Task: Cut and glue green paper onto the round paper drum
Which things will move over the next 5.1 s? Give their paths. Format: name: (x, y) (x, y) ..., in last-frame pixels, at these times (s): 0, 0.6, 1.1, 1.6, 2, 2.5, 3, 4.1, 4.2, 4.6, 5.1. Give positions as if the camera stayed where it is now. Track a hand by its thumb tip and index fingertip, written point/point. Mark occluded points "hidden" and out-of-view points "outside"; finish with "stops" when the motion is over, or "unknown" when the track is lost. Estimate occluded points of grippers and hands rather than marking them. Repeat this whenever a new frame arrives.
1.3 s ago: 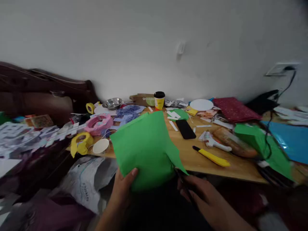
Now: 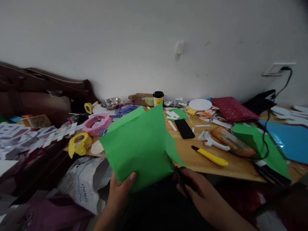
round green paper drum: (138, 150) (140, 151) (140, 151) (139, 150) (146, 156) (147, 156) (145, 156) (140, 154) (139, 154) (137, 154) (134, 153)
black-handled scissors: (176, 170) (177, 170) (178, 170) (178, 166) (177, 168) (178, 169) (178, 169) (177, 170) (177, 169) (183, 167) (171, 149)
left hand: (135, 170)/(125, 159) (137, 171)/(129, 161) (140, 174)/(129, 164) (141, 180)/(131, 167) (127, 154)/(134, 153) (131, 156)/(132, 151) (130, 158)/(131, 153) unknown
right hand: (177, 182)/(171, 177) (178, 182)/(174, 185) (180, 181)/(174, 183) (179, 178)/(174, 177) (178, 178)/(177, 182) (177, 178)/(180, 181) (175, 176)/(176, 178) (178, 180)/(176, 179) (177, 180)/(177, 179) (177, 172)/(184, 178) (170, 154)/(177, 158)

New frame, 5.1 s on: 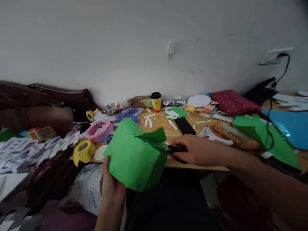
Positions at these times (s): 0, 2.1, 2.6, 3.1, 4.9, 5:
round green paper drum: (136, 156) (132, 154) stops
black-handled scissors: (169, 150) (163, 153) (164, 154) (165, 156) (166, 153) (166, 152)
left hand: (111, 156)/(115, 149) (108, 169)/(112, 164) unknown
right hand: (168, 155)/(177, 158) (163, 162)/(167, 164) (162, 162)/(167, 165) (161, 162)/(166, 165) (163, 160)/(170, 163) (164, 159)/(169, 163)

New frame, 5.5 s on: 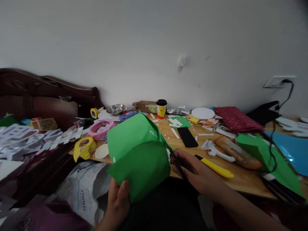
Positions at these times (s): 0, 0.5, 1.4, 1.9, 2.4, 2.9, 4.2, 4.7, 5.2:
round green paper drum: (139, 157) (141, 162) (143, 159) (141, 160) (141, 160) (142, 158) (140, 162) (140, 166) (139, 166)
black-handled scissors: (173, 155) (172, 157) (173, 154) (172, 157) (169, 157) (170, 157) (180, 151) (177, 151) (177, 151)
left hand: (124, 175)/(125, 167) (121, 166)/(125, 161) (129, 176)/(131, 169) (124, 168)/(127, 164) (126, 168)/(129, 162) (130, 174)/(131, 166) (124, 163)/(125, 156) (125, 166)/(130, 161) (123, 164)/(129, 158)
right hand: (169, 164)/(173, 167) (169, 165)/(171, 166) (171, 162)/(172, 164) (168, 161)/(170, 164) (165, 163)/(167, 165) (166, 162)/(167, 164) (185, 153)/(181, 153) (156, 153)/(152, 149) (151, 145)/(146, 147)

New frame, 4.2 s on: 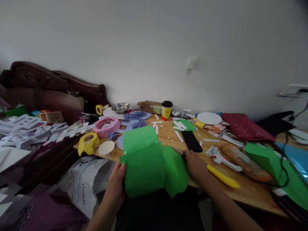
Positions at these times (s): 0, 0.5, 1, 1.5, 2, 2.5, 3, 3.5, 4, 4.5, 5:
round green paper drum: (143, 162) (144, 166) (143, 166) (142, 164) (138, 156) (138, 151) (136, 147) (139, 150) (142, 155) (154, 157) (155, 166)
left hand: (128, 161)/(129, 154) (129, 164)/(133, 160) (128, 163)/(133, 157) (125, 155)/(130, 153) (125, 151)/(128, 148) (136, 157)/(135, 149) (135, 153)/(123, 139) (132, 151)/(122, 132) (128, 160)/(126, 140) (130, 153)/(135, 141) (133, 144)/(137, 139)
right hand: (189, 157)/(184, 156) (162, 154)/(156, 150) (157, 146)/(151, 147) (155, 146)/(151, 153) (155, 139)/(154, 152) (156, 132)/(154, 144) (149, 133)/(148, 142) (155, 138)/(148, 142) (157, 142)/(152, 145) (149, 141)/(150, 145) (146, 147)/(148, 145)

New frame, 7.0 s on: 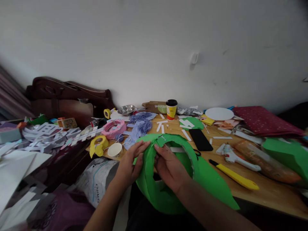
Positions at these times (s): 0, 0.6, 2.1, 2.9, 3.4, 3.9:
round green paper drum: (166, 173) (158, 179) (161, 178) (162, 178) (165, 178) (164, 171)
left hand: (142, 155)/(142, 141) (140, 148)/(149, 137) (144, 157)/(152, 141) (140, 158)/(151, 142) (137, 170)/(146, 141) (151, 169)/(148, 146)
right hand: (154, 144)/(155, 142) (150, 156)/(153, 153) (154, 148)/(154, 151) (154, 148)/(155, 153) (158, 147)/(159, 151) (159, 151)/(160, 147)

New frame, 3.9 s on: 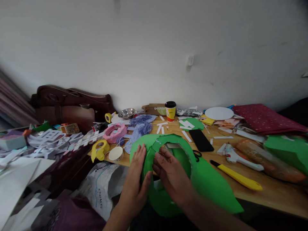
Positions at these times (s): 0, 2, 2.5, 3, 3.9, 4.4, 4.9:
round green paper drum: (161, 173) hidden (154, 147) (153, 148) (148, 138) (147, 138) (151, 129)
green paper offcut sheet: (213, 185) (204, 182) (212, 174) (221, 166) (207, 177) (207, 177) (207, 179)
right hand: (155, 153)/(158, 150) (208, 201)/(197, 185) unknown

